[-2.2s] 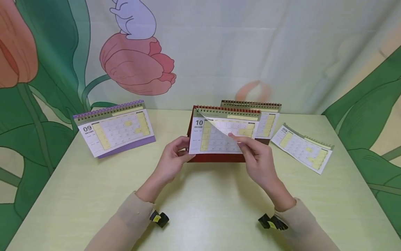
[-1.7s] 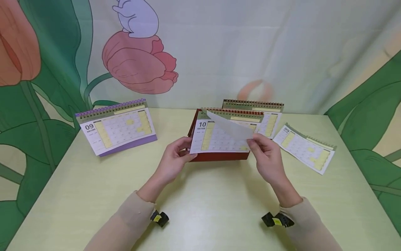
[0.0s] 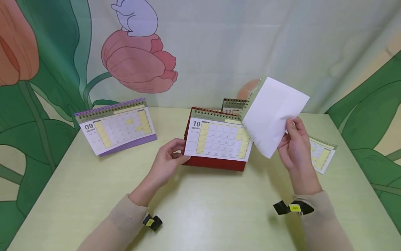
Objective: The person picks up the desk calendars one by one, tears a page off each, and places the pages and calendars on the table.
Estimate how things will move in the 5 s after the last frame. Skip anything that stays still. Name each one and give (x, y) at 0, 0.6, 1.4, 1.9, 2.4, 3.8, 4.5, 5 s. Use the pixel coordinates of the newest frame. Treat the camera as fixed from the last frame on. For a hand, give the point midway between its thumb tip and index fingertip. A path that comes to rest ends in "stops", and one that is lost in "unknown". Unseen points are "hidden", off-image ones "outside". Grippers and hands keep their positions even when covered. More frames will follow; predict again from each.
red desk calendar: (218, 139) (215, 140) (207, 140) (187, 130) (184, 129) (182, 127) stops
calendar page with blank back: (273, 116) (277, 113) (315, 109) (336, 107) (332, 113) (308, 138) (307, 143) (306, 143)
left hand: (187, 148) (184, 147) (174, 149) (162, 145) stops

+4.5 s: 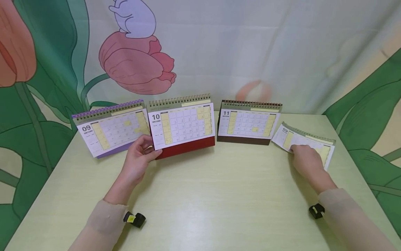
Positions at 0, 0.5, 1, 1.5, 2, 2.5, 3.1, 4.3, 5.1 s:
red desk calendar: (181, 127) (181, 126) (183, 120) (184, 119) (186, 121) (186, 123) (182, 121) stops
left hand: (160, 145) (161, 144) (162, 138) (164, 137) (165, 133) (164, 134) (163, 137) (141, 152) (109, 162)
right hand: (278, 150) (276, 150) (265, 149) (258, 151) (254, 153) (252, 153) (252, 155) (252, 155) (248, 156)

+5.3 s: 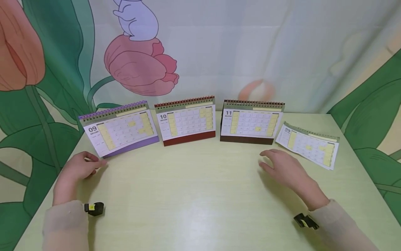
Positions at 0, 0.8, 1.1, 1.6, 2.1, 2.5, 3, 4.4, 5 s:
purple desk calendar: (120, 130) (120, 130) (120, 130) (117, 126) (117, 124) (110, 129) (107, 138) (136, 154) (165, 148)
right hand: (249, 156) (245, 157) (244, 158) (240, 157) (232, 158) (223, 159) (216, 161) (207, 160) unknown

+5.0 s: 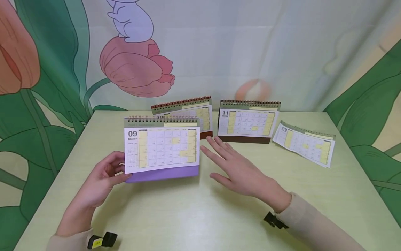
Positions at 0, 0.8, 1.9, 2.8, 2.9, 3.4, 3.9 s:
purple desk calendar: (162, 149) (188, 144) (214, 143) (210, 142) (209, 143) (211, 149) (210, 153)
calendar pages printed 09 and 10: hidden hidden hidden (211, 131) (211, 131) (220, 132) (239, 130)
left hand: (135, 162) (161, 157) (184, 157) (184, 157) (182, 158) (181, 161) (180, 163)

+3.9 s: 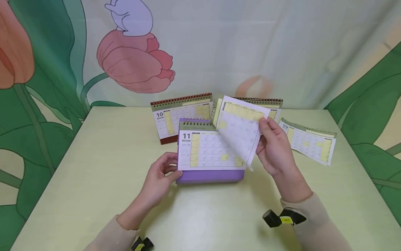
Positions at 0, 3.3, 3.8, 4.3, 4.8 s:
purple desk calendar: (211, 151) (188, 158) (186, 154) (173, 151) (162, 148)
calendar pages printed 09 and 10: (241, 128) hidden hidden (336, 112) (332, 121)
left hand: (180, 161) (159, 164) (153, 166) (143, 164) (136, 162)

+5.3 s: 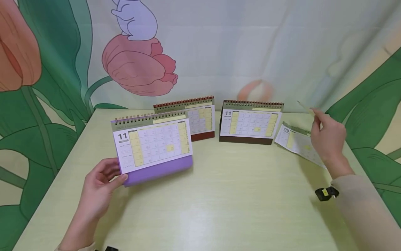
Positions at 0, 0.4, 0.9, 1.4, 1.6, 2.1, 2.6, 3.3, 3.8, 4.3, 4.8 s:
purple desk calendar: (153, 148) (141, 145) (135, 142) (133, 142) (131, 141) (125, 141) (109, 139) (117, 136) (121, 139) (114, 136) hidden
calendar pages printed 09 and 10: (316, 116) (326, 130) (317, 139) (310, 144) stops
left hand: (130, 164) (122, 163) (118, 161) (116, 161) (115, 161) (110, 161) (98, 162) (105, 158) (110, 160) (106, 157) unknown
right hand: (297, 113) (287, 123) (277, 131) (271, 139) (269, 140) (268, 141) (267, 148) (261, 152) unknown

